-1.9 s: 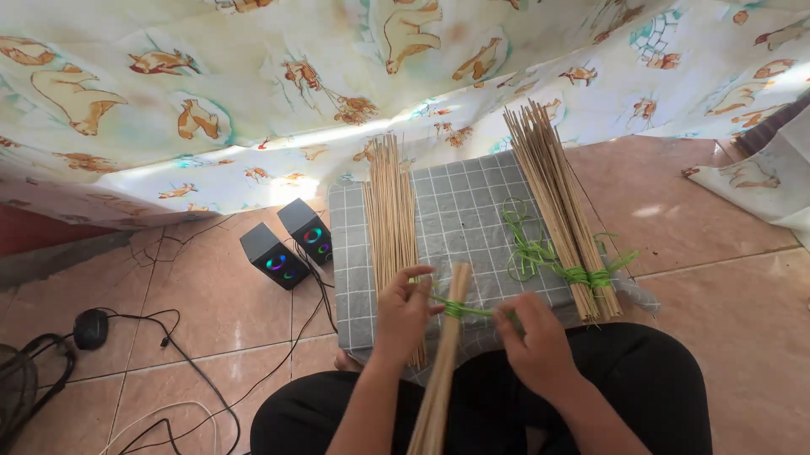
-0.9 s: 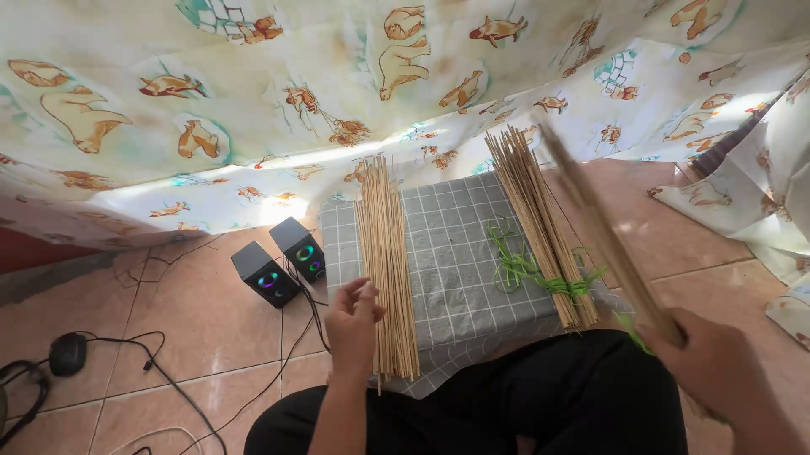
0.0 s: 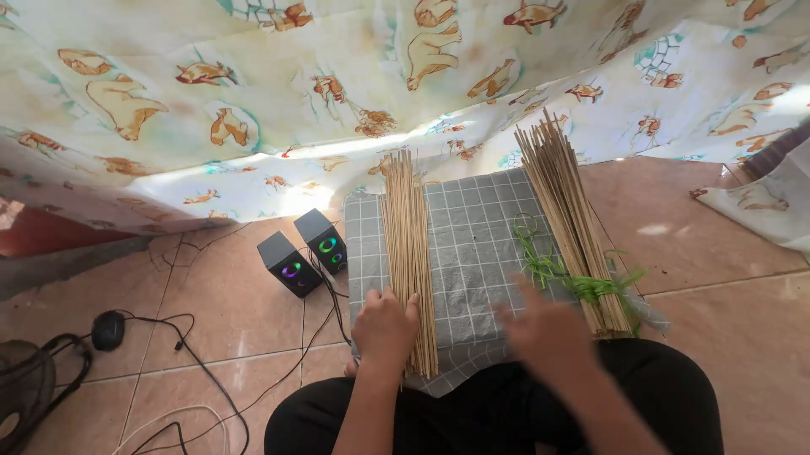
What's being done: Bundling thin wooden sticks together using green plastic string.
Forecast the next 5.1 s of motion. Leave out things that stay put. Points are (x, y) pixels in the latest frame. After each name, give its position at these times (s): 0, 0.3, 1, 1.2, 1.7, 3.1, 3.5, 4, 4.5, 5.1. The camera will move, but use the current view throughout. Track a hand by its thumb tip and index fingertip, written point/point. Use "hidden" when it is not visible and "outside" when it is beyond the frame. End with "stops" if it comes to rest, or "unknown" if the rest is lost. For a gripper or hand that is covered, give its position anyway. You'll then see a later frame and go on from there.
bundle of wooden sticks: (409, 259) (409, 259) (437, 264) (439, 268) (414, 257) (499, 165) (454, 164) (526, 165) (508, 158) (412, 166)
left hand: (413, 297)/(392, 309) (407, 301)/(396, 309) (441, 306)/(444, 306) (436, 291)/(421, 282) (447, 289)/(443, 282) (486, 267)/(467, 244) (465, 263)/(463, 250) (486, 267)/(479, 273) (479, 266)/(476, 272) (461, 267)/(468, 259)
right hand: (496, 308)/(518, 272) (425, 346)/(446, 306) (450, 334)/(446, 307) (453, 345)/(444, 321) (436, 371)/(448, 335) (437, 251)/(474, 206) (420, 284)/(441, 243) (437, 249)/(478, 221) (438, 249)/(456, 247) (504, 296)/(514, 285)

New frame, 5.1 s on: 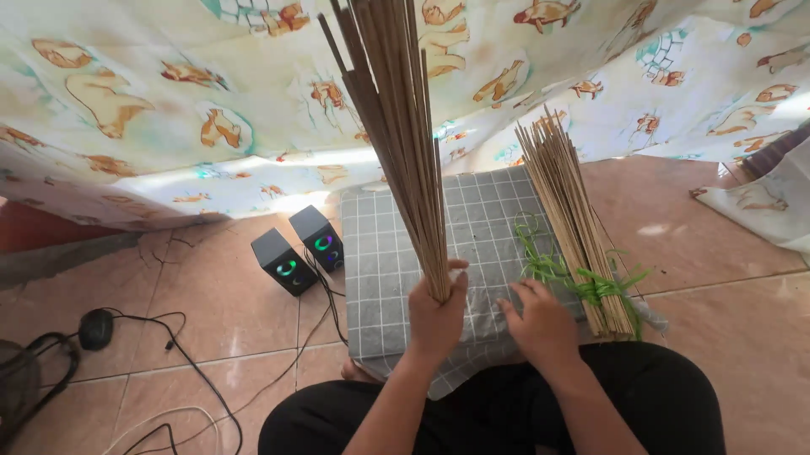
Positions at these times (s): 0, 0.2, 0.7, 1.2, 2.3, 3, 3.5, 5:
bundle of wooden sticks: (408, 171) (431, 178) (428, 190) (430, 194) (452, 193) (359, 181) (363, 189) (360, 282)
green plastic string: (537, 262) (520, 262) (502, 271) (493, 279) (492, 285) (487, 286) (511, 305) (548, 287)
left hand: (457, 274)/(465, 266) (471, 283)/(472, 290) (476, 296)/(472, 293) (461, 314)/(460, 318) (483, 302)/(487, 298) (452, 276)/(457, 280) (447, 276)/(449, 280) (451, 350)/(448, 334)
right hand: (500, 302)/(510, 290) (495, 303)/(487, 292) (486, 332)/(469, 310) (483, 309)/(478, 283) (499, 305)/(539, 239) (486, 334)/(476, 338) (550, 296)/(550, 282) (469, 372)/(472, 359)

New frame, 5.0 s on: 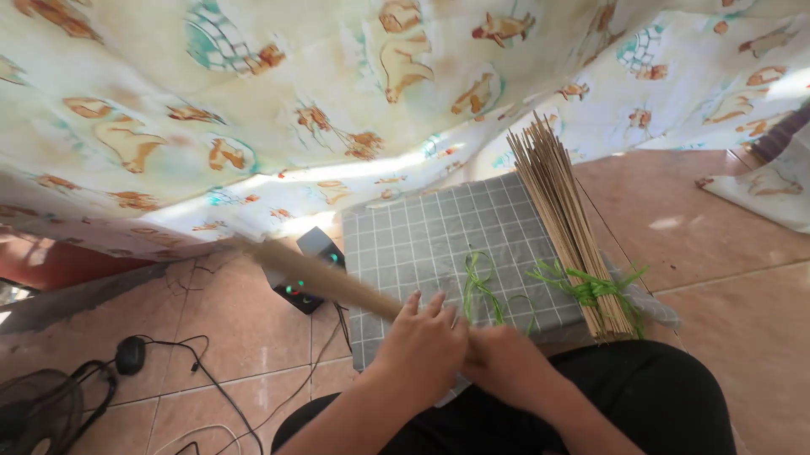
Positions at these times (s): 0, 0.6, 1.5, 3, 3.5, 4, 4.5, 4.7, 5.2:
bundle of wooden sticks: (354, 293) (355, 362) (367, 378) (224, 340) (278, 366) (357, 387) (328, 363) (354, 368) (376, 379)
green plastic string: (483, 297) (483, 297) (499, 310) (467, 332) (433, 314) (517, 388) (528, 397) (519, 366) (541, 408)
left hand: (444, 354)/(442, 339) (473, 349)/(440, 344) (498, 424)/(477, 376) (402, 332)/(402, 329) (410, 328)/(403, 327) (501, 398)/(466, 379) (495, 379)/(480, 383) (488, 372)/(469, 361) (501, 391)/(485, 395)
right hand: (464, 375)/(467, 362) (577, 307)/(470, 309) (516, 339)/(490, 335) (546, 390)/(529, 369) (485, 431)/(495, 424) (520, 399)/(496, 392) (531, 319)/(527, 316) (516, 389)/(502, 393) (534, 360)/(533, 361)

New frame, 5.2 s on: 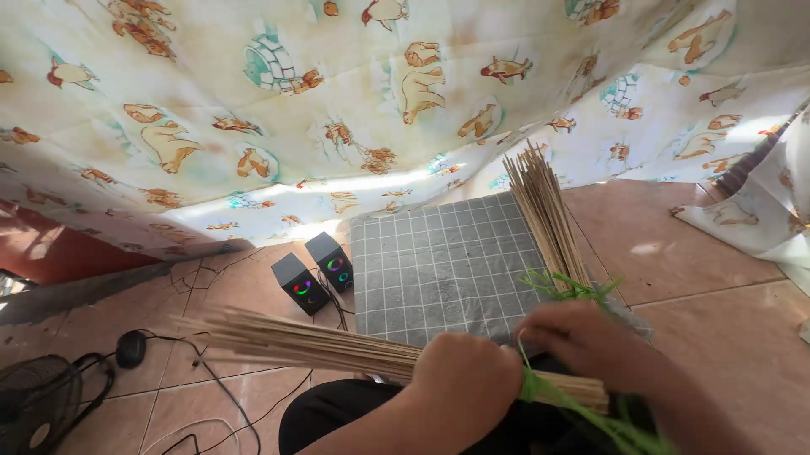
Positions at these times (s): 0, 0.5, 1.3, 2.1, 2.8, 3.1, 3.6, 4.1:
bundle of wooden sticks: (386, 359) (334, 361) (295, 371) (378, 414) (453, 401) (460, 397) (458, 403) (461, 404)
green plastic string: (529, 383) (504, 390) (460, 333) (441, 321) (478, 330) stops
left hand: (495, 373)/(481, 377) (475, 384)/(459, 392) (420, 340)/(416, 333) (452, 311)/(453, 341) (474, 317)/(477, 336) (464, 304)/(473, 331) (466, 310)/(469, 317) (464, 308)/(473, 305)
right hand: (524, 352)/(523, 355) (512, 333)/(512, 328) (480, 418)/(473, 417) (494, 385)/(488, 374) (503, 312)/(498, 325) (499, 309)/(492, 318) (501, 312)/(495, 321) (505, 311)/(500, 319)

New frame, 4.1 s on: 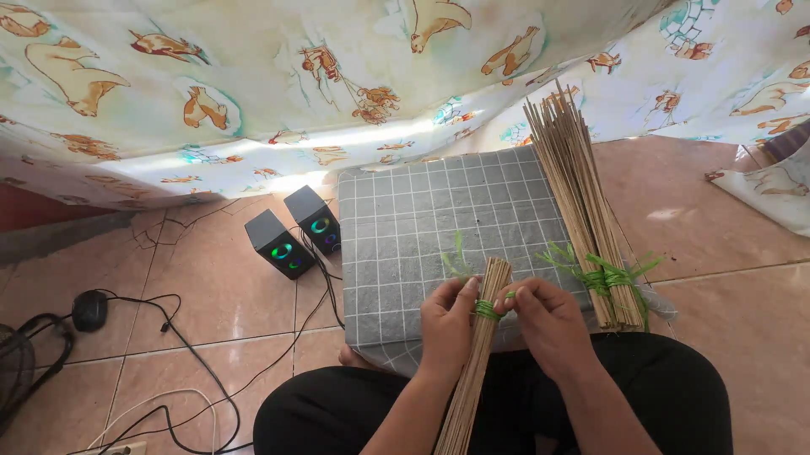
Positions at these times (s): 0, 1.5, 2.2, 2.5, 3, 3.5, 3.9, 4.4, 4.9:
bundle of wooden sticks: (466, 398) (466, 407) (452, 407) (458, 400) (468, 402) (459, 403) stops
green plastic string: (486, 308) (485, 306) (490, 329) (493, 332) (516, 331) (508, 302) (496, 305) (484, 305) (487, 309)
left hand: (474, 287)/(483, 283) (465, 292)/(473, 272) (482, 290)/(486, 268) (469, 286)/(453, 310) (483, 307)/(496, 311) (487, 311)/(490, 301) (479, 309)/(485, 295) (485, 317)/(487, 305) (477, 307)/(483, 314)
right hand: (522, 293)/(515, 302) (503, 310)/(483, 286) (476, 325)/(465, 300) (481, 326)/(471, 308) (503, 320)/(495, 302) (501, 299)/(496, 287) (500, 297)/(505, 264) (500, 309)/(500, 299) (497, 317)/(495, 312)

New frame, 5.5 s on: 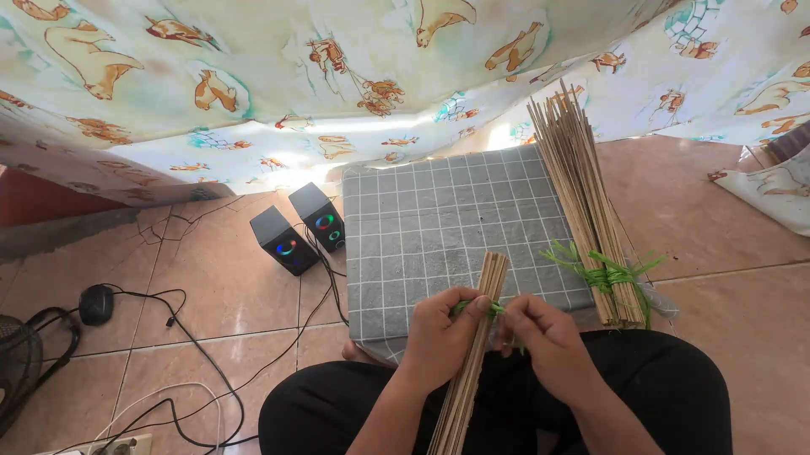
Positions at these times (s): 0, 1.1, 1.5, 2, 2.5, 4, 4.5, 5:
bundle of wooden sticks: (458, 398) (453, 384) (542, 345) (611, 239) (565, 211) (570, 217) stops
green plastic string: (487, 307) (471, 303) (697, 246) (633, 358) (560, 289) (577, 283) stops
left hand: (482, 304)/(486, 305) (445, 286)/(457, 273) (330, 262)/(334, 247) (386, 261)/(394, 252) (398, 280)/(393, 272) (433, 315)/(449, 273) (433, 311)/(446, 271) (488, 329)/(454, 273)
right hand: (512, 314)/(503, 324) (473, 338)/(452, 316) (709, 276)/(708, 254) (645, 356)/(663, 351) (556, 296)/(563, 242) (638, 268)/(649, 254) (619, 270)/(626, 251) (628, 279)/(650, 242)

